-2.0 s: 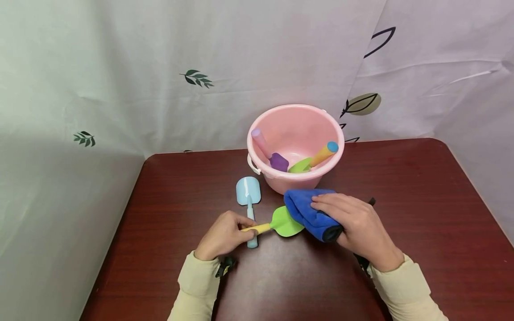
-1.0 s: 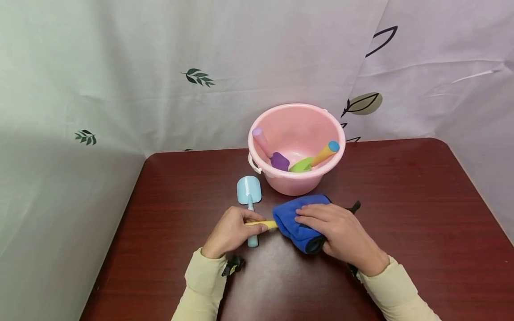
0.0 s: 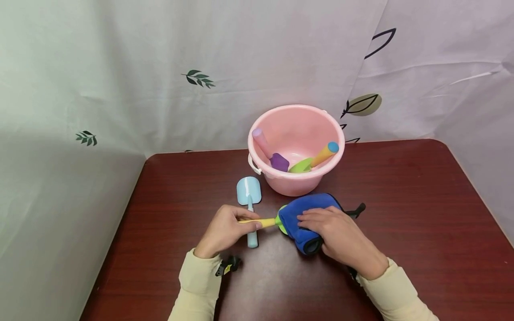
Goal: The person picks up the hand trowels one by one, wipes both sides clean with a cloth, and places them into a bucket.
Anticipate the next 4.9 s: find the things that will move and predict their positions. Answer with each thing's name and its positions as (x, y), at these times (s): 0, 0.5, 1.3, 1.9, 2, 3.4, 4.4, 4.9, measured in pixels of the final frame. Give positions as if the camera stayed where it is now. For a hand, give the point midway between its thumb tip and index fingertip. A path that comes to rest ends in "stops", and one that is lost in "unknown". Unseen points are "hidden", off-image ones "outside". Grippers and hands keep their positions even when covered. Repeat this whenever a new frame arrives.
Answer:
green trowel with yellow handle: (275, 221) (269, 218) (272, 218) (275, 225) (274, 225) (272, 217) (267, 210) (270, 210)
folded blue cloth: (309, 221) (314, 219) (315, 213) (305, 222) (305, 222) (313, 217) (326, 203) (326, 204)
left hand: (257, 225) (249, 223) (252, 223) (265, 226) (265, 227) (252, 221) (248, 218) (253, 218)
right hand: (309, 232) (318, 226) (315, 215) (302, 227) (305, 227) (317, 223) (331, 204) (328, 204)

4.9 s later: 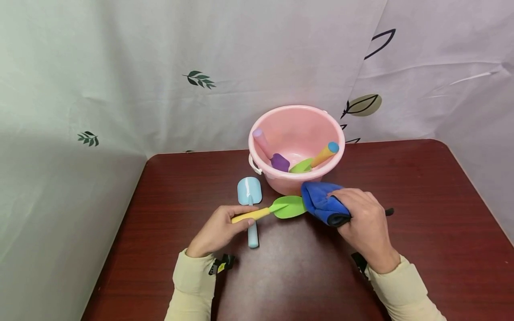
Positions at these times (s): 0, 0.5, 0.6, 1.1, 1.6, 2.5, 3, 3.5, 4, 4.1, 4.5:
green trowel with yellow handle: (271, 210) (275, 210) (276, 211) (276, 215) (271, 218) (278, 214) (272, 210) (275, 212) (281, 215) (280, 216) (279, 219)
folded blue cloth: (326, 203) (324, 206) (321, 207) (309, 216) (304, 221) (313, 215) (323, 210) (326, 204) (313, 216) (312, 217) (309, 219)
left hand: (253, 218) (257, 218) (258, 219) (262, 221) (265, 223) (260, 220) (253, 218) (255, 220) (265, 222) (268, 223) (272, 224)
right hand: (329, 204) (322, 205) (321, 206) (306, 218) (306, 224) (319, 216) (329, 210) (327, 203) (311, 218) (309, 220) (306, 226)

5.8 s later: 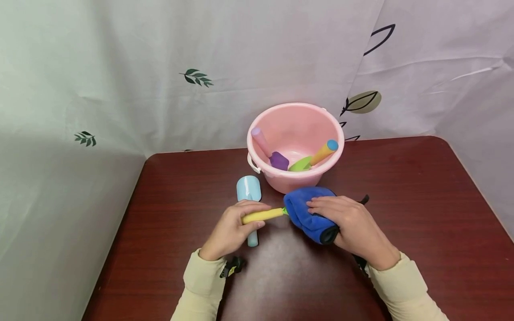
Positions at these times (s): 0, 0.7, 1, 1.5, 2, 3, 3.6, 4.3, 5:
green trowel with yellow handle: (281, 211) (274, 209) (269, 208) (257, 206) (237, 199) (256, 143) (275, 145) (284, 159) (293, 165)
left hand: (265, 218) (255, 216) (249, 216) (236, 215) (214, 209) (236, 150) (264, 150) (269, 155) (279, 163)
right hand: (314, 219) (318, 216) stops

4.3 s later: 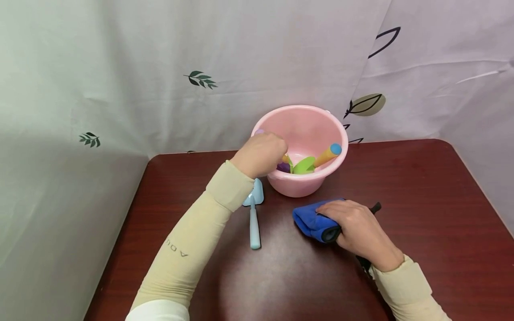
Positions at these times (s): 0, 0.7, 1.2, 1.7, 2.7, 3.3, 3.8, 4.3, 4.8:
green trowel with yellow handle: (288, 161) (296, 167) stops
left hand: (273, 158) (283, 165) (277, 167) (254, 179) (241, 216) (245, 220) (250, 221) (252, 225) (251, 227)

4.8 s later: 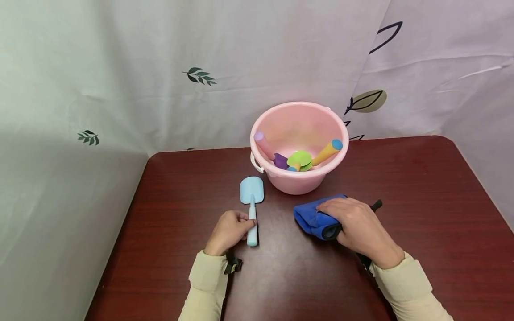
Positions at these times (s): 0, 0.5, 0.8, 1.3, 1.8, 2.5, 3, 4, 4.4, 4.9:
folded blue cloth: (319, 218) (319, 217) (319, 217) (320, 213) (321, 210) (317, 215) (314, 218) (317, 219) (319, 217) (328, 210)
light blue trowel: (252, 206) (251, 205) (250, 206) (254, 220) (269, 230) (285, 230) (288, 232) (292, 229) (294, 228) (291, 225)
left hand: (251, 225) (248, 225) (246, 226) (246, 240) (256, 252) (273, 247) (280, 243) (281, 237) (279, 237) (272, 235)
right hand: (326, 217) (327, 216) (325, 215) (324, 211) (324, 209) (316, 221) (311, 227) (320, 227) (323, 223) (337, 214)

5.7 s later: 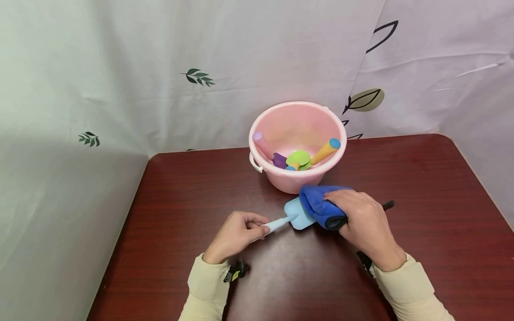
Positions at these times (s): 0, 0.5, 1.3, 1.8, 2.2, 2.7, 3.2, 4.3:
folded blue cloth: (325, 206) (314, 214) (312, 216) (315, 213) (320, 209) (328, 204) (334, 199) (331, 200)
left hand: (266, 230) (273, 231) (273, 231) (271, 232) (268, 231) (261, 230) (255, 227) (268, 222)
right hand: (330, 206) (316, 218) (315, 225) (319, 219) (325, 213) (336, 207) (344, 198) (332, 198)

